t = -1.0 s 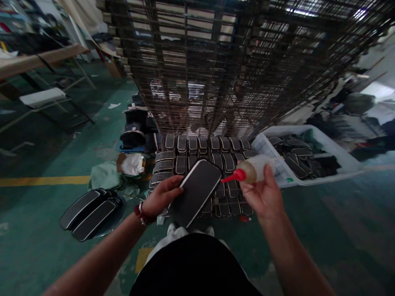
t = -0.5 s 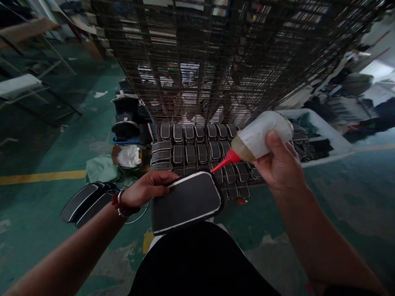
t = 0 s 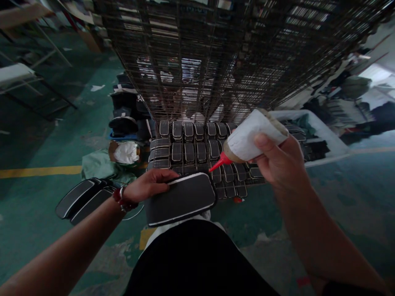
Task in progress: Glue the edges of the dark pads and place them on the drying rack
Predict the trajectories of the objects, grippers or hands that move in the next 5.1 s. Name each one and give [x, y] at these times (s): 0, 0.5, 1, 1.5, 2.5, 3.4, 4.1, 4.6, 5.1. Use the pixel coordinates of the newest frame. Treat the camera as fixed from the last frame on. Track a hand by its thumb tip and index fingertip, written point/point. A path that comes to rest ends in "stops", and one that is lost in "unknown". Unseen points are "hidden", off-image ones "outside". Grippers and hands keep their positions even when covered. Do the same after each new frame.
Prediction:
glue bottle with red nozzle: [253, 137] [248, 134] [247, 137] [249, 143] [260, 150] [235, 172] [222, 184] [239, 166] [231, 174]
dark pad with white edging: [181, 199] [180, 193] [180, 197] [182, 197] [184, 190] [177, 192] [168, 180] [174, 170] [175, 167]
left hand: [172, 191]/[183, 183] [171, 186]/[181, 180] [168, 188]/[179, 183] [169, 188]/[179, 181] [169, 185]/[173, 173] [169, 182]/[169, 172] [158, 172]/[157, 166] [159, 175]/[154, 169] [161, 173]/[156, 167]
right hand: [256, 136]/[258, 131] [250, 134]/[253, 126] [252, 132]/[250, 133] [255, 139]/[251, 139] [269, 145]/[265, 143] [240, 170]/[237, 167] [225, 185]/[226, 169] [243, 167]/[248, 151] [234, 176]/[239, 161]

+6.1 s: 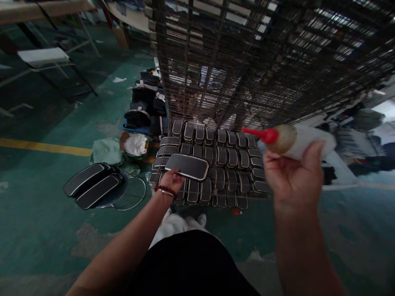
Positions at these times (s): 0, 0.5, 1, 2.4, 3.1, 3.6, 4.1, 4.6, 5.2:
glue bottle with red nozzle: [297, 141] [285, 167] [230, 184] [299, 157] [289, 163] [288, 165] [275, 174] [260, 182] [249, 192]
dark pad with white edging: [186, 167] [193, 165] [217, 163] [209, 178] [206, 179] [207, 180] [206, 182] [201, 183] [195, 177]
left hand: [180, 172]/[173, 170] [188, 171]/[185, 170] [219, 174]/[218, 176] [193, 182]/[203, 171] [191, 182]/[198, 172] [194, 182]/[200, 172] [195, 183]/[203, 171] [193, 180]/[202, 170] [188, 172]/[196, 165]
right hand: [321, 138]/[310, 134] [304, 166]/[292, 162] [240, 183]/[233, 177] [313, 156]/[303, 153] [300, 161]/[294, 156] [300, 164]/[294, 159] [284, 172]/[281, 169] [266, 182]/[263, 178] [253, 197]/[258, 181]

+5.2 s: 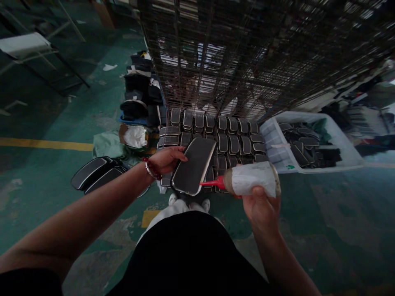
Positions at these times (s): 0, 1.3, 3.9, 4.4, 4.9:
glue bottle with red nozzle: [250, 179] [252, 158] hidden hidden hidden
dark pad with white edging: [104, 181] [104, 181] [104, 181] [104, 181] [112, 180]
left hand: [187, 162]/[195, 154] [189, 171]/[195, 161] [114, 186]/[104, 180] [107, 191]/[103, 179] [115, 185]/[107, 179]
right hand: [254, 185]/[259, 167] [252, 162]/[264, 152] unknown

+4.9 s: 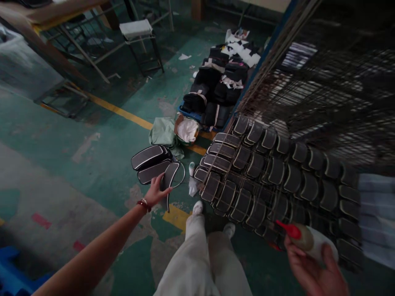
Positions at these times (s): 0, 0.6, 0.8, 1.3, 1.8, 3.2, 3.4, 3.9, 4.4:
dark pad with white edging: [169, 178] [320, 279] outside outside outside outside outside outside outside
left hand: [171, 187]/[165, 173] [332, 276]/[312, 252] outside outside outside outside outside outside outside

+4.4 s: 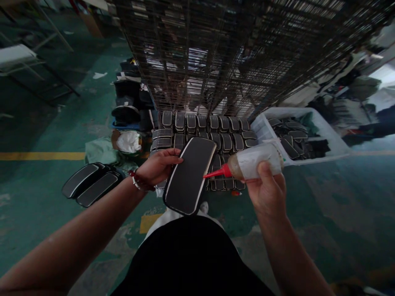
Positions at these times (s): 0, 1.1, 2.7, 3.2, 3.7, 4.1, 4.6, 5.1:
glue bottle with red nozzle: [254, 161] [246, 159] [253, 145] [308, 130] [217, 164] [225, 159] [225, 155] [273, 125]
dark pad with white edging: [189, 175] hidden [177, 154] [180, 154] [208, 147] [203, 148] [195, 152] [193, 161]
right hand: [261, 161]/[256, 158] [251, 159]/[251, 146] [267, 139]/[258, 137] [316, 140]/[294, 132] [225, 160]/[220, 157] [233, 153]/[227, 153] [233, 146]/[227, 146] [282, 120]/[280, 119]

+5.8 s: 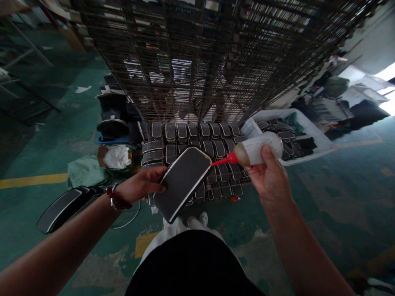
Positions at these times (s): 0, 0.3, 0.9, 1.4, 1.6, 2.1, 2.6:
glue bottle with red nozzle: [257, 150] [254, 153] [242, 171] [231, 189] [224, 196] [208, 206] [216, 154]
dark pad with white edging: [182, 183] [182, 186] [177, 194] [171, 197] [168, 196] [160, 190] [154, 194]
left hand: [167, 192]/[174, 174] [168, 194]/[178, 179] [167, 197]/[178, 180] [163, 194]/[174, 180] [160, 192]/[172, 179] [152, 187]/[163, 175] [146, 194]/[156, 181]
right hand: [266, 144]/[263, 141] [263, 149]/[260, 146] [249, 171]/[246, 166] [234, 194]/[237, 174] [227, 204]/[233, 179] [209, 221]/[218, 186] [217, 153]/[221, 147]

